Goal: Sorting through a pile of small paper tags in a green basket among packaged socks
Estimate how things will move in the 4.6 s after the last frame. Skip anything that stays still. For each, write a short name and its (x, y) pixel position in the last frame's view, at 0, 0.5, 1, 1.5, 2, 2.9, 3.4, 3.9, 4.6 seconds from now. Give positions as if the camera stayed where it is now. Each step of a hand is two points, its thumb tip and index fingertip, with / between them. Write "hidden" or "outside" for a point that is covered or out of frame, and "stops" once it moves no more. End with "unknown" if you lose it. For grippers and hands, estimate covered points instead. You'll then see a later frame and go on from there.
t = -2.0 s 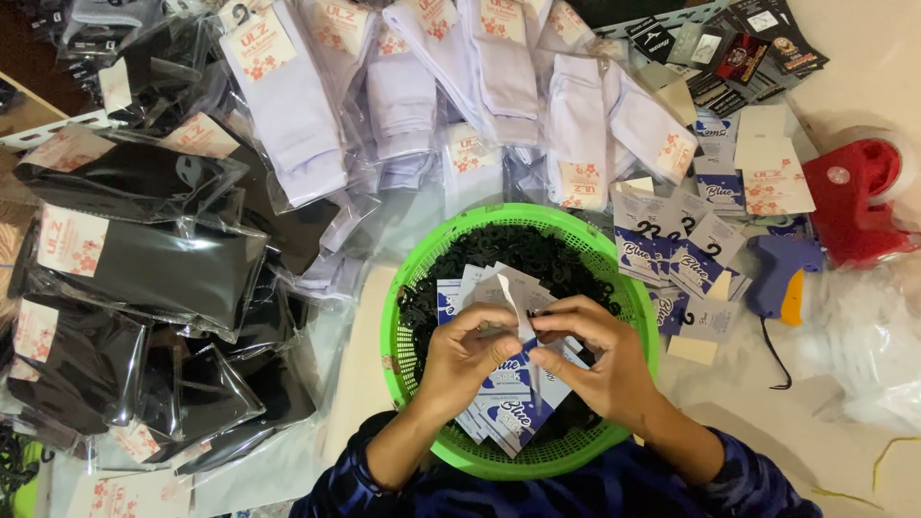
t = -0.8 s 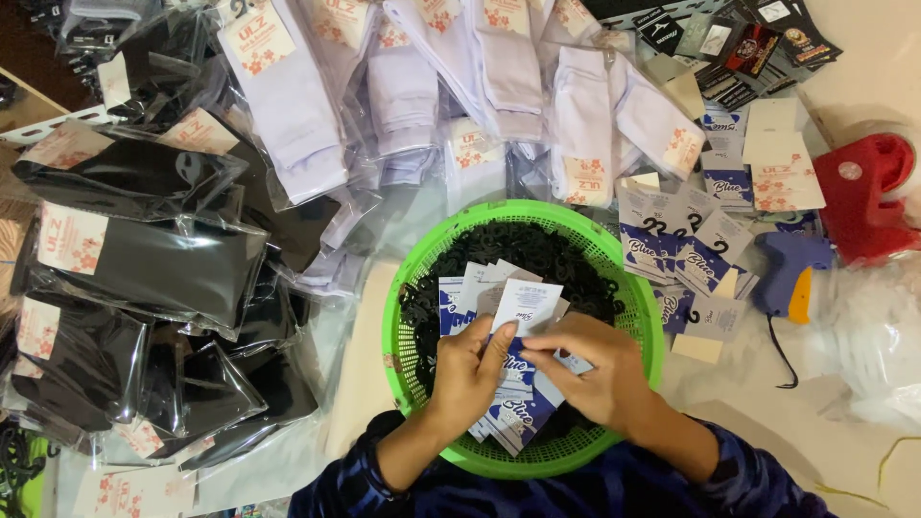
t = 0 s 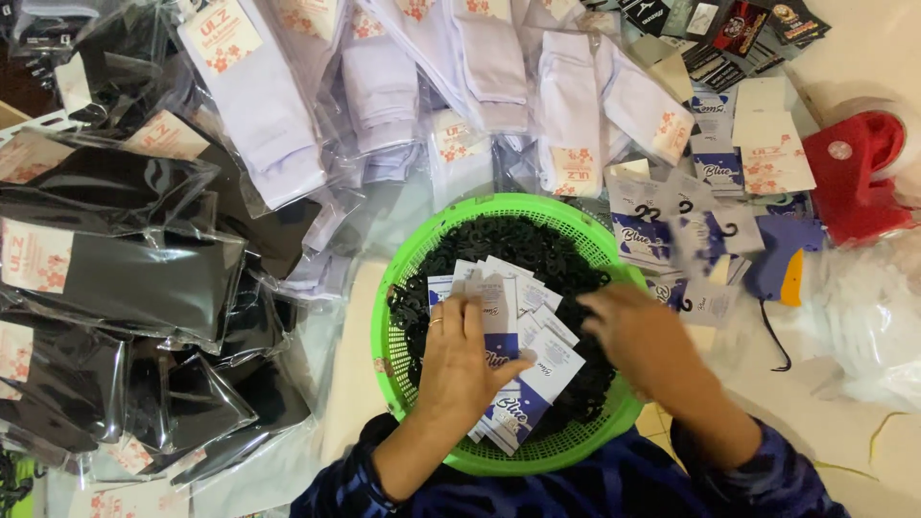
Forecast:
blue and white paper tag: (694, 237) (727, 248) stops
blue and white paper tag: (492, 328) (501, 319) (519, 351) (514, 342) (510, 342) (524, 363) (528, 349) (672, 220) (672, 220)
small black plastic hook: hidden hidden (538, 337) (534, 332) (530, 327) hidden hidden (681, 217) (681, 217)
left hand: (536, 362)/(478, 296) (490, 324)/(481, 326) (515, 360)/(528, 350) (513, 343)/(517, 335) (489, 330)/(486, 361) (515, 340)/(495, 376) (504, 330)/(515, 359) (517, 340)/(513, 326) (502, 325)/(504, 345)
right hand: (584, 321)/(578, 298) (580, 314)/(578, 319) (544, 347)/(544, 321) (517, 374)/(524, 329) (524, 343)/(528, 320) (526, 368)/(516, 363) (552, 347)/(540, 349) (575, 322)/(579, 306) (518, 347)/(515, 332)

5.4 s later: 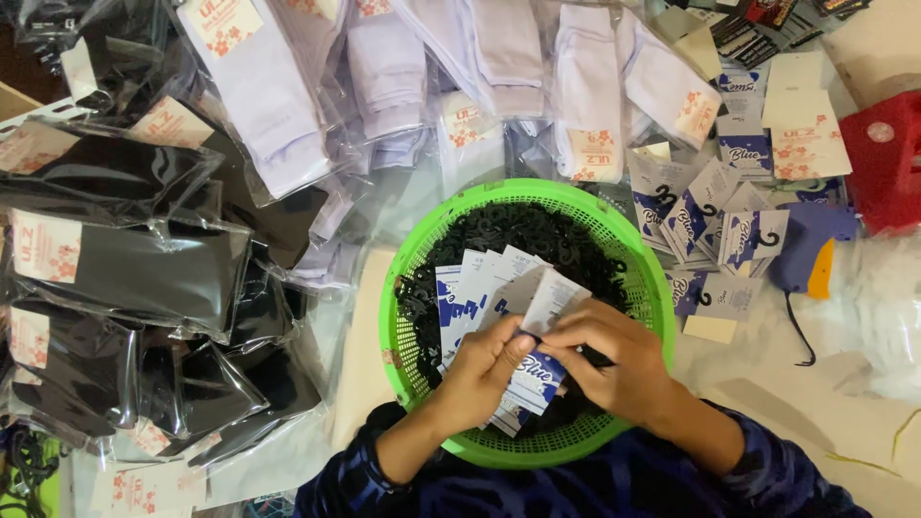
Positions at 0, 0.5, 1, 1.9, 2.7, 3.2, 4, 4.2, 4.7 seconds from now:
blue and white paper tag: (543, 341) (681, 191) (681, 191) (681, 191) (681, 191) (681, 191) hidden hidden hidden
blue and white paper tag: hidden (541, 341) (526, 324) (507, 314) (511, 312) (527, 311) (682, 171) stops
small black plastic hook: (638, 254) (705, 209) (705, 209) (705, 209) (705, 209) (705, 209) hidden hidden hidden
small black plastic hook: hidden hidden hidden hidden (569, 270) (611, 237) (694, 169) stops
left hand: (528, 340)/(544, 333) (552, 403)/(525, 328) (509, 329)/(516, 297) (493, 315)/(495, 309) (497, 308)/(505, 302) (513, 325)/(518, 329) (499, 317)/(486, 299) (495, 311)/(481, 317) (493, 310)/(503, 315)
right hand: (545, 350)/(544, 342) (590, 329)/(592, 295) (602, 304)/(589, 281) (585, 312)/(579, 308) (579, 275)/(574, 259) (533, 321)/(532, 316) (572, 286)/(562, 279) (589, 288)/(570, 283) (546, 320)/(532, 313)

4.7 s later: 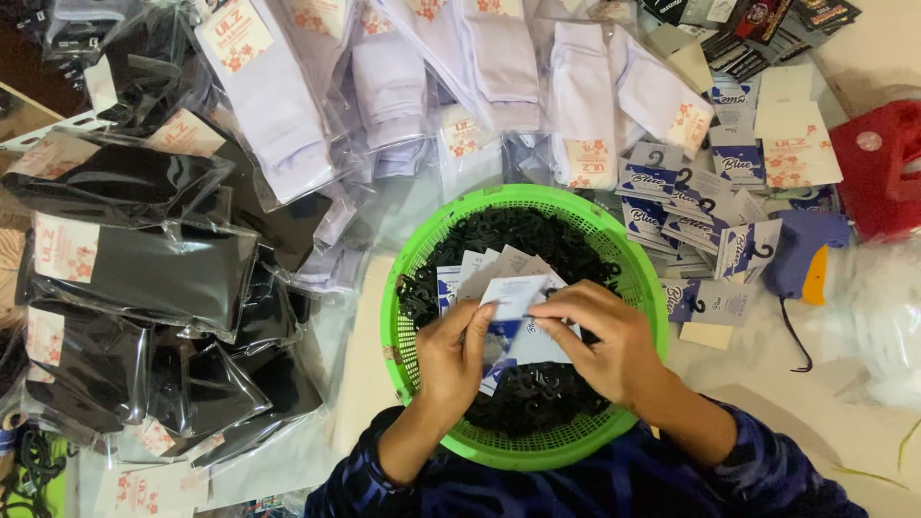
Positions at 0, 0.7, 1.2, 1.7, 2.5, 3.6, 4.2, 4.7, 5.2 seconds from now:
blue and white paper tag: (507, 314) (538, 321) (612, 230) (612, 230) (612, 230) (612, 230) (612, 230) (612, 230) (634, 209)
blue and white paper tag: hidden hidden (488, 319) (510, 309) (512, 313) (524, 317) (654, 180) (692, 186) (692, 186)
small black plastic hook: hidden hidden (556, 294) (550, 296) hidden hidden hidden (706, 205) (706, 205)
left hand: (490, 310)/(500, 315) (517, 332)/(531, 309) (505, 329)/(478, 296) (510, 321)/(512, 299) (505, 317)/(508, 326) (514, 337)/(513, 326) (529, 341)/(502, 302) (533, 340)/(490, 295) (511, 403)/(505, 351)
right hand: (540, 319)/(527, 312) (546, 330)/(535, 321) (569, 296)/(562, 285) (557, 308)/(543, 292) (514, 323)/(500, 318) (527, 312)/(525, 314) (619, 253)/(617, 236) (590, 313)/(581, 292) (598, 269)/(648, 195)

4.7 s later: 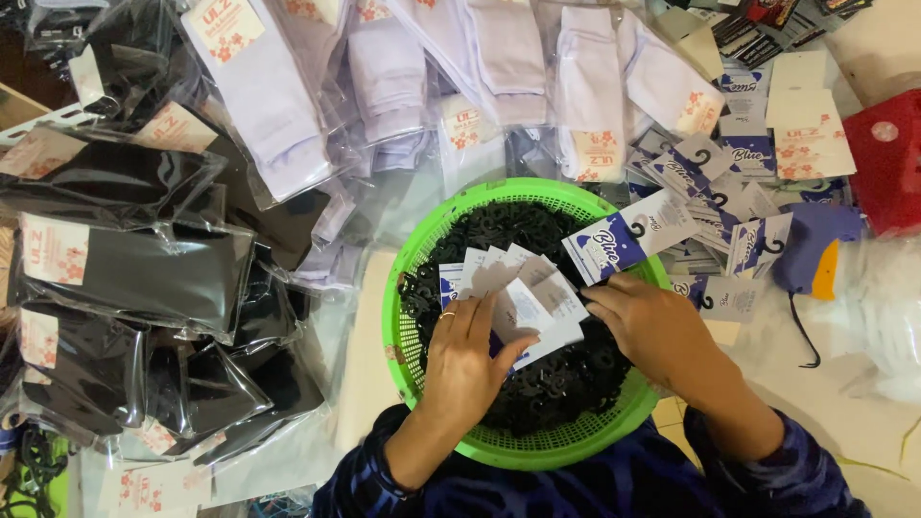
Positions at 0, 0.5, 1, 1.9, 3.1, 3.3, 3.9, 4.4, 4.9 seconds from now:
blue and white paper tag: (629, 237) (646, 207) (624, 187) stops
blue and white paper tag: (507, 319) (504, 328) (508, 320) (547, 318) (686, 220) stops
small black plastic hook: hidden hidden hidden (539, 321) (694, 215) stops
left hand: (538, 342)/(494, 295) (516, 403)/(510, 351) (498, 309)/(485, 309) (517, 313)/(538, 306) (541, 421)/(535, 299) (530, 372)/(511, 334) (498, 304)/(490, 314) (489, 301)/(497, 320) (504, 318)/(502, 346)
right hand: (596, 311)/(586, 290) (605, 266)/(657, 190) (597, 297)/(593, 287) (551, 322)/(544, 314) (598, 300)/(593, 282) (598, 304)/(595, 289) (596, 305)/(585, 306) (586, 305)/(573, 296) (524, 344)/(517, 326)

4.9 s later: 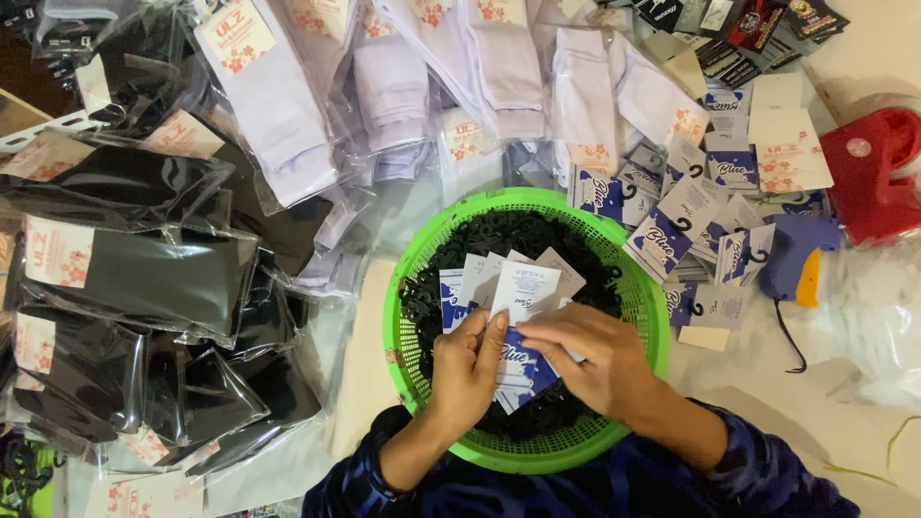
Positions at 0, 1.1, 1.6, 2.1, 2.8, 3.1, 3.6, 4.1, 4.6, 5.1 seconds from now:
blue and white paper tag: (521, 325) (744, 186) stops
blue and white paper tag: hidden (529, 302) (522, 305) (557, 374) (531, 347) (519, 334) (526, 349) (538, 349) (613, 300) (679, 257)
blue and white paper tag: hidden hidden hidden hidden hidden hidden (502, 393) (504, 370) (507, 348) (500, 332)
small black plastic hook: hidden hidden (562, 298) (550, 310) (531, 329) hidden hidden hidden hidden hidden
left hand: (504, 321)/(501, 349) (512, 344)/(491, 306) (484, 313)/(483, 303) (546, 367)/(539, 361) (512, 338)/(523, 329) (501, 334)/(492, 294) (495, 339)/(525, 347) (510, 325)/(500, 374) (527, 348)/(528, 332) (479, 326)/(495, 313)
right hand: (524, 346)/(517, 328) (573, 314)/(571, 310) (559, 304)/(544, 288) (559, 304)/(550, 296) (529, 354)/(524, 326) (539, 341)/(516, 322) (529, 345)/(523, 344) (537, 338)/(527, 343) (608, 285)/(615, 280) (585, 341)/(586, 338)

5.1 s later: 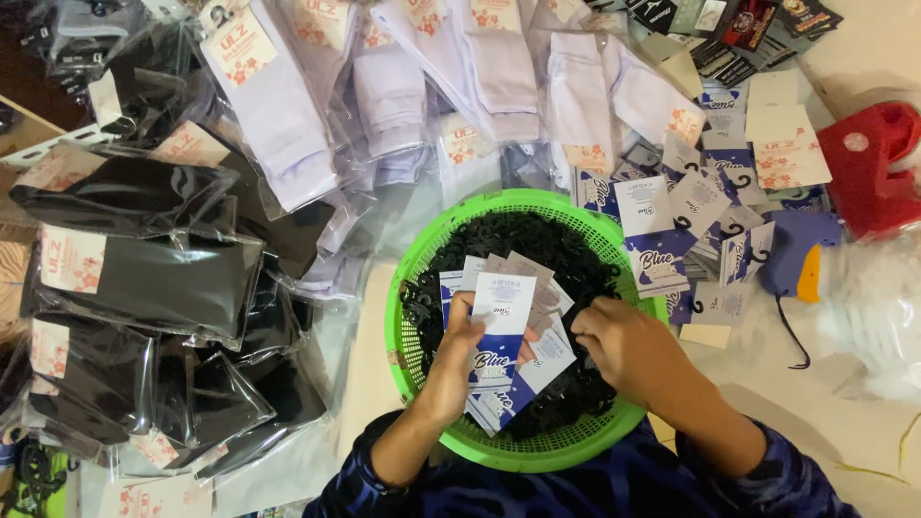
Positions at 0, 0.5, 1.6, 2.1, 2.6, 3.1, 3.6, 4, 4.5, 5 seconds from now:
blue and white paper tag: (498, 331) (511, 346) (524, 355) (672, 223) stops
blue and white paper tag: hidden hidden hidden (516, 332) (514, 343) (513, 339) (540, 354) (680, 200) (719, 165) (719, 165)
blue and white paper tag: hidden hidden hidden hidden hidden hidden hidden (521, 358) (528, 334) (544, 383)
small black plastic hook: hidden (542, 313) hidden (664, 216) (664, 216) (664, 216) (664, 216) hidden hidden hidden
small black plastic hook: hidden hidden hidden hidden (557, 331) hidden hidden hidden (740, 156) (740, 156)
left hand: (478, 326)/(494, 313) (507, 349)/(522, 330) (507, 338)/(521, 368) (521, 341)/(475, 268) (512, 333)/(523, 326) (507, 332)/(510, 348) (521, 342)/(539, 350) (562, 398)/(526, 334) (537, 359)/(516, 290) (568, 405)/(541, 347)
right hand: (584, 340)/(586, 337) (576, 320)/(560, 317) (523, 369)/(526, 357) (586, 353)/(585, 319) (559, 340)/(556, 324) (520, 353)/(515, 337) (533, 358)/(532, 351) (637, 271)/(640, 269) (598, 315)/(585, 293) (589, 315)/(587, 302)

